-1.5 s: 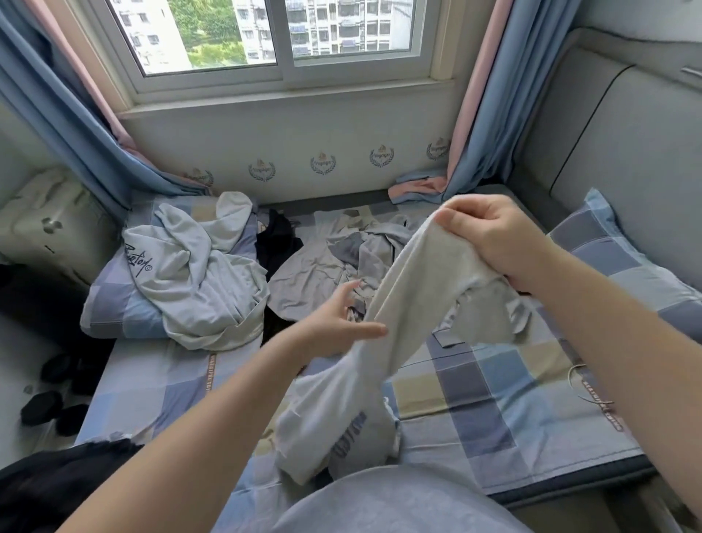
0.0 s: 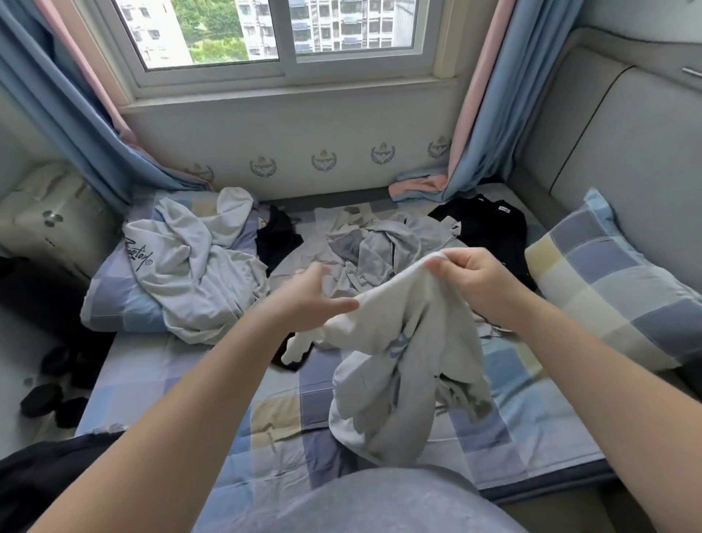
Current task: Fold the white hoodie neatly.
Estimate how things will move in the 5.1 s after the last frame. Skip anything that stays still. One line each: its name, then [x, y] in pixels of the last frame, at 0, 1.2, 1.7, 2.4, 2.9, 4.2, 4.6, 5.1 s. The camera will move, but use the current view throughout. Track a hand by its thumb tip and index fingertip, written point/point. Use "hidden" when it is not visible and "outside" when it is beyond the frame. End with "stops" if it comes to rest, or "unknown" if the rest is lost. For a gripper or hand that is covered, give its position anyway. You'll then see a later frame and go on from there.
white zip hoodie with blue lettering: [408, 352] [417, 362] [358, 353] [364, 345] [389, 356] [350, 431] [364, 407] [402, 503]
left hand: [358, 302]/[329, 270] [413, 313]/[406, 282] [333, 246]/[343, 253] [300, 266]/[309, 273] [370, 339]/[361, 346] [265, 413]/[270, 417] [266, 404]/[269, 401] [118, 348]/[113, 285]
right hand: [425, 257]/[429, 276] [385, 252]/[390, 266] [402, 313]/[422, 297] [418, 308]/[422, 310] [419, 301]/[412, 297] [400, 430]/[396, 436] [438, 379]/[451, 375] outside

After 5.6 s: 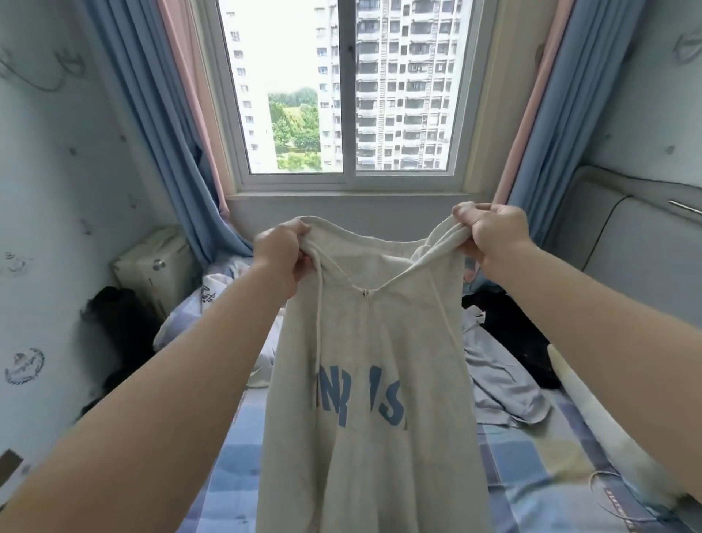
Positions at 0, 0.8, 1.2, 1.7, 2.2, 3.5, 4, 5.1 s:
white zip hoodie with blue lettering: [371, 385] [359, 402] [359, 402] [358, 441] [362, 435] [362, 442] [355, 437] [352, 443]
left hand: [307, 231]/[304, 230] [347, 364]/[341, 361] [347, 487]/[342, 471] [324, 490]/[325, 482] [332, 510]/[333, 500] [321, 517]/[323, 480] [305, 479]/[305, 480] [271, 529]/[262, 515]
right hand: [451, 209]/[458, 212] [383, 347]/[396, 348] [394, 462]/[401, 451] [389, 500]/[387, 495] [434, 515]/[427, 499] [347, 530]/[347, 498] [358, 497]/[361, 495] outside/[328, 507]

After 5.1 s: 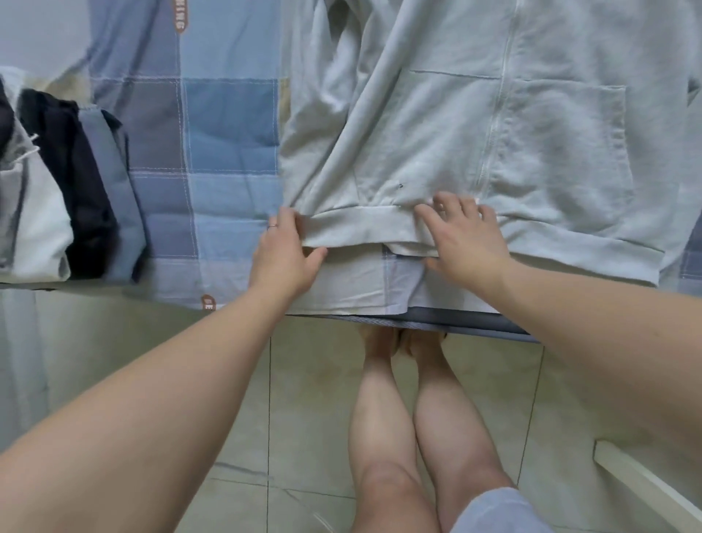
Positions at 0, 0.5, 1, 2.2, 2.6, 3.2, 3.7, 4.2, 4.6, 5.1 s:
white zip hoodie with blue lettering: [499, 82] [472, 82] [477, 67] [476, 56] [420, 115] [436, 91] [419, 48] [335, 11] outside outside
left hand: [321, 249]/[300, 225] [326, 203]/[318, 208] [328, 238]/[303, 220] [241, 270]/[272, 254] [214, 252]/[242, 247] [255, 143]/[248, 140] [113, 15]/outside outside outside outside
right hand: [429, 259]/[424, 211] [428, 236]/[431, 231] [465, 226]/[464, 228] [490, 252]/[468, 245] [393, 279]/[387, 274] [334, 182]/[332, 140] [334, 160]/[337, 147] [210, 34]/outside [168, 13]/outside [126, 11]/outside

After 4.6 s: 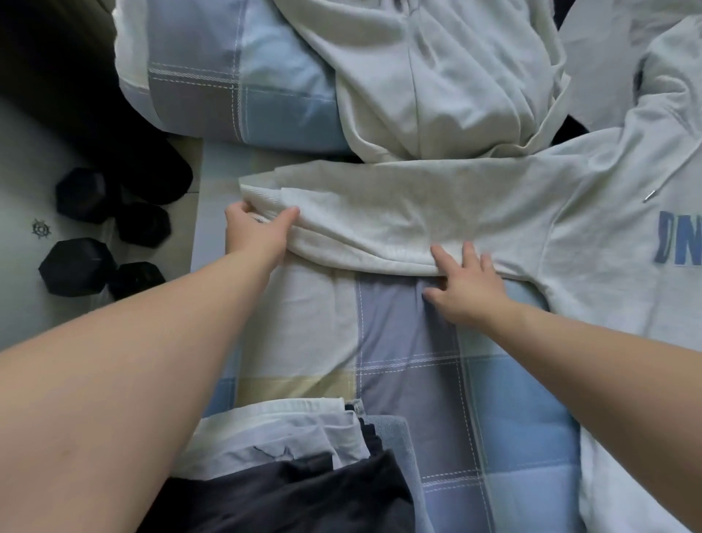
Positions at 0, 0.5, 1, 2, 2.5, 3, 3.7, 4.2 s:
white zip hoodie with blue lettering: [625, 258] [567, 251] [649, 284] outside outside outside outside outside
left hand: [293, 204]/[256, 207] [224, 241]/[229, 239] [373, 266]/[368, 244] outside outside outside outside outside
right hand: [426, 287]/[434, 243] [390, 291]/[383, 246] [446, 284]/[434, 252] outside outside outside outside outside

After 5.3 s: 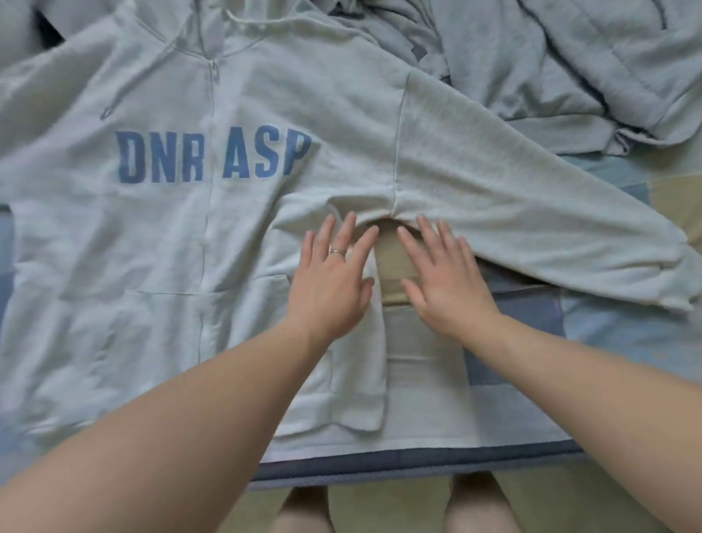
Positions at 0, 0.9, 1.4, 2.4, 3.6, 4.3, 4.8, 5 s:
white zip hoodie with blue lettering: [219, 220] [187, 276] [199, 311] [114, 330] [128, 254] [214, 139] [232, 129] [225, 116]
left hand: [369, 277]/[371, 226] [296, 428]/[299, 391] [294, 440]/[302, 429] [15, 440]/[36, 423] [76, 234]/[72, 178] outside outside outside
right hand: [403, 281]/[403, 228] [399, 381]/[405, 390] [392, 432]/[396, 441] [149, 438]/[157, 422] [195, 212]/[212, 146] outside outside outside

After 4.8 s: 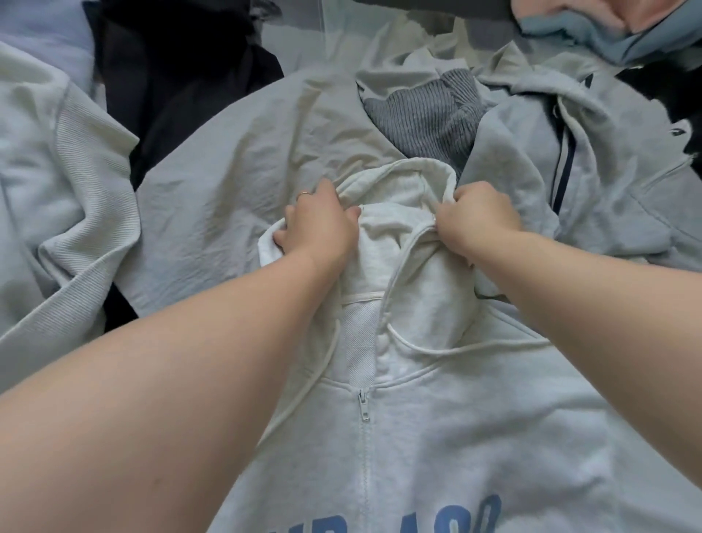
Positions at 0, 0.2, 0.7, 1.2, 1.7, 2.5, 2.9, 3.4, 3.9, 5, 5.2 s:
white zip hoodie with blue lettering: [384, 440] [392, 438] [381, 447] [376, 440] [380, 458] outside outside outside outside outside outside
left hand: [352, 202]/[333, 202] [341, 209]/[331, 199] [291, 215]/[299, 207] [341, 230]/[323, 231] [334, 242]/[332, 227] outside outside/[353, 495] outside outside [352, 340]/[335, 338] [354, 349]/[344, 332]
right hand: [450, 208]/[446, 218] [482, 178]/[472, 190] [492, 232]/[473, 226] [432, 234]/[467, 221] [458, 255]/[452, 256] outside outside/[458, 452] outside outside [431, 348]/[438, 348] [424, 337]/[424, 328]

